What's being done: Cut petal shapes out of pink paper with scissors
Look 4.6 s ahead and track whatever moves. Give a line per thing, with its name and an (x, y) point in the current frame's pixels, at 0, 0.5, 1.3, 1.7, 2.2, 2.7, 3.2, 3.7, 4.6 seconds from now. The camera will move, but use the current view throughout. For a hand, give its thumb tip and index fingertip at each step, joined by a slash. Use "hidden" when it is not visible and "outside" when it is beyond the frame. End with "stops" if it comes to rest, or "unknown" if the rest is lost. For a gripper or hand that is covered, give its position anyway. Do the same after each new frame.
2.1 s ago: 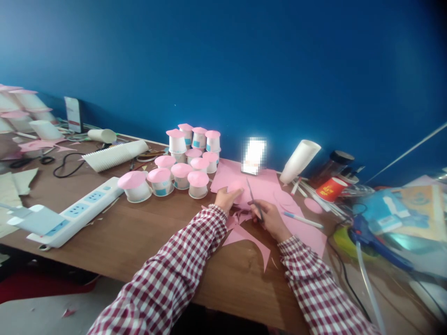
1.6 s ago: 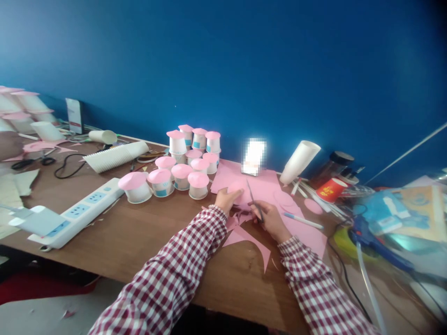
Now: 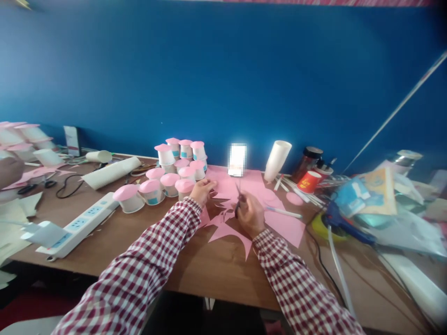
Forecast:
scissors: (240, 197) (255, 194) (233, 193) (236, 192) (236, 192) (240, 205) (277, 227) (276, 229) (293, 204)
rounded pink paper petal: (223, 187) (276, 195) (266, 198) stops
angular pink paper piece: (286, 224) (286, 224) (286, 224) (286, 224) (286, 224) (286, 224) (286, 219) (285, 218) (274, 204)
left hand: (220, 182)/(216, 183) (257, 175)/(257, 176) (212, 167)/(221, 168) (226, 201)/(227, 192) (227, 219)/(225, 214) (224, 219)/(222, 218) (220, 223)/(220, 221) (219, 223)/(218, 224) (231, 218)/(234, 217)
right hand: (237, 203)/(240, 192) (250, 196)/(254, 187) (223, 201)/(227, 189) (233, 189)/(233, 189) (243, 184)/(237, 188) (235, 212)/(237, 203) (287, 238)/(280, 228) (291, 239)/(278, 229) (284, 211)/(286, 195)

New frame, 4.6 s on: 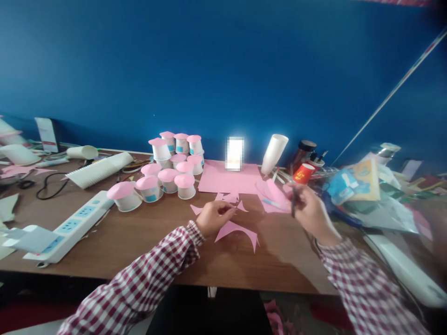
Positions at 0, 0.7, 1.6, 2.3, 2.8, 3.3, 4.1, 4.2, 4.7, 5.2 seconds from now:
scissors: (293, 195) (257, 184) (257, 190) (252, 191) (250, 192) (249, 191) (236, 196) stops
angular pink paper piece: (274, 196) (235, 186) (237, 193) (234, 188) (232, 187) (230, 187) (218, 179) stops
left hand: (235, 211)/(237, 210) (230, 189)/(226, 194) (234, 193)/(233, 197) (237, 192)/(235, 192) (237, 192)/(236, 192) (235, 190)/(233, 188) (219, 180)/(219, 183) (220, 181)/(220, 183) unknown
right hand: (285, 202)/(286, 186) (249, 189)/(253, 181) (248, 193)/(250, 183) (245, 190)/(247, 188) (242, 192)/(243, 187) (239, 194)/(242, 187) (233, 201)/(230, 194) stops

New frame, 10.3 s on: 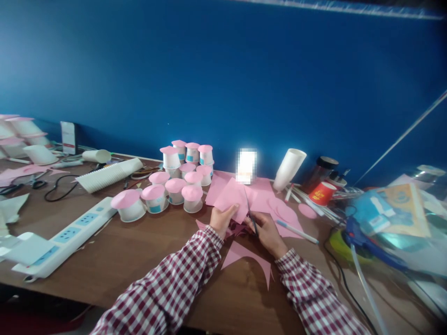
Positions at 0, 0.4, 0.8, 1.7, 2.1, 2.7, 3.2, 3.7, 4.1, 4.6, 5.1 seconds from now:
scissors: (250, 215) (250, 215) (251, 215) (250, 215) (251, 215) (251, 215) (254, 216) (257, 211) (261, 211) (259, 212) (254, 219)
left hand: (240, 203)/(236, 202) (240, 203)/(237, 202) (240, 203)/(237, 202) (240, 203)/(236, 201) (240, 202)/(236, 201) (239, 203)/(236, 202) (244, 207)/(240, 203) (242, 206)/(239, 201) (244, 209)/(243, 210) (239, 205)/(235, 205) (240, 205)/(240, 212)
right hand: (246, 218)/(241, 218) (247, 218)/(241, 217) (247, 218)/(241, 218) (247, 218)/(241, 217) (247, 218)/(242, 218) (246, 220)/(242, 217) (249, 217)/(248, 221) (251, 215)/(249, 211) (256, 211)/(254, 208) (251, 215)/(252, 206) (247, 221)/(252, 224)

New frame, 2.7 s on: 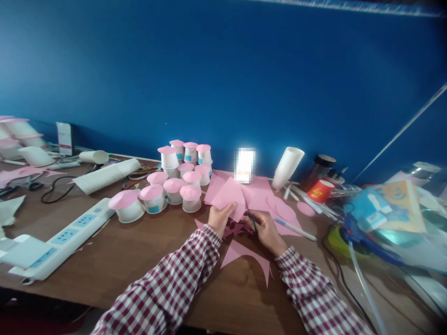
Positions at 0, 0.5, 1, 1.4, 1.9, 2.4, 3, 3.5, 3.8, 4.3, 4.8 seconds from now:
scissors: (249, 214) (252, 215) (256, 210) (259, 210) (258, 211) (252, 218) (245, 223) (252, 210) (256, 208) (252, 209) (249, 210)
angular pink paper piece: (230, 197) (234, 202) (235, 200) (238, 200) (239, 195) (236, 197) (238, 199) (235, 195) (239, 191) (235, 193) (232, 193)
left hand: (238, 202)/(234, 201) (242, 206)/(238, 202) (240, 205)/(237, 200) (243, 208)/(242, 209) (238, 204)/(234, 204) (239, 204)/(238, 211) (238, 204)/(238, 211) (235, 200)/(235, 203) (240, 197)/(238, 198) stops
right hand: (245, 219)/(240, 216) (248, 216)/(247, 220) (250, 213)/(248, 210) (254, 210)/(252, 207) (250, 214)/(251, 205) (246, 219)/(251, 223) (242, 227)/(242, 224) (249, 214)/(250, 204) (254, 209)/(255, 201) (247, 214)/(248, 207) (245, 216)/(243, 207)

